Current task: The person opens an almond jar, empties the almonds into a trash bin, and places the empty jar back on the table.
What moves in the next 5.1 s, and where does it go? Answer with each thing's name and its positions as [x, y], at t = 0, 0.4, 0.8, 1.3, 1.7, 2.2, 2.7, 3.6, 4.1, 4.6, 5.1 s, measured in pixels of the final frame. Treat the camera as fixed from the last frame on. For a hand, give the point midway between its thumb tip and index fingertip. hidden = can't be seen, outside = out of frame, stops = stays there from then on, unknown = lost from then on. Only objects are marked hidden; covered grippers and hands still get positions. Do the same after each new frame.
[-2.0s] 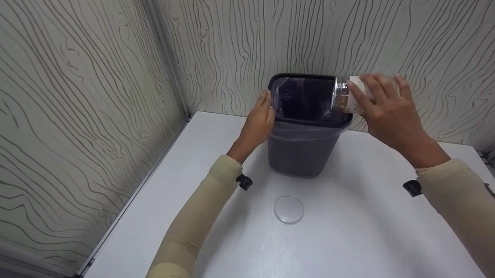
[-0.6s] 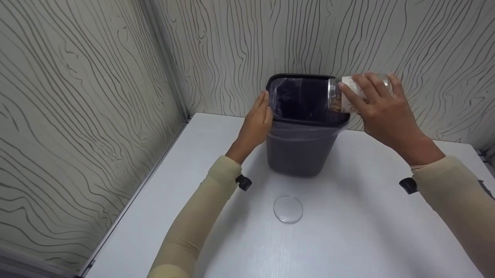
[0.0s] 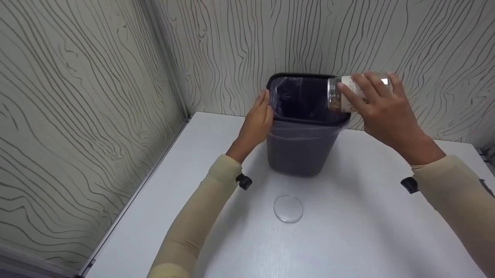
clear almond jar with white label: [358, 94] [357, 93] [358, 93] [356, 93] [355, 93] [353, 93] [350, 93] [345, 93] [342, 94] [339, 94] [339, 92]
brown almonds: [335, 104] [334, 105] [333, 106] [328, 111] [326, 113] [329, 114] [322, 115] [326, 118] hidden hidden hidden
right hand: [361, 101] [358, 100] [359, 101] [358, 102] [356, 103] [356, 104] [354, 104] [349, 107] [346, 107] stops

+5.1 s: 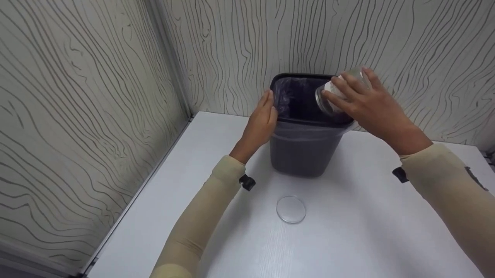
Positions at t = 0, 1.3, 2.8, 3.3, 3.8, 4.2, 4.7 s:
clear almond jar with white label: [343, 93] [339, 93] [346, 90] [351, 93] [357, 97] stops
right hand: [347, 107] [342, 109] [347, 102] [356, 102] [361, 102] [363, 103] [364, 106]

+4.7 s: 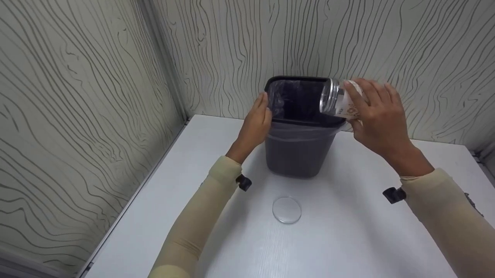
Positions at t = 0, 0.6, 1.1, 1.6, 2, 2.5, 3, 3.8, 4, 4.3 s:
clear almond jar with white label: [351, 101] [353, 104] [354, 106] [357, 110] [358, 112] [359, 114] [362, 116] [363, 120] [364, 122] [365, 125]
right hand: [355, 107] [357, 110] [360, 112] [365, 116] [367, 119] [370, 122] [372, 125] [372, 129] [371, 130] [372, 133]

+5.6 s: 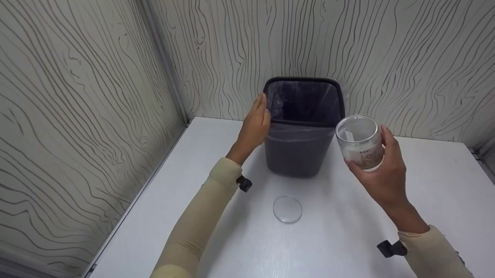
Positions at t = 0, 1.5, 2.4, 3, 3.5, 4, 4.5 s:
clear almond jar with white label: [361, 143] [347, 171] [346, 181] [338, 191] [332, 197] [330, 198] [329, 201]
right hand: [368, 151] [353, 179] [353, 189] [344, 198] [338, 203] [337, 205] [336, 208]

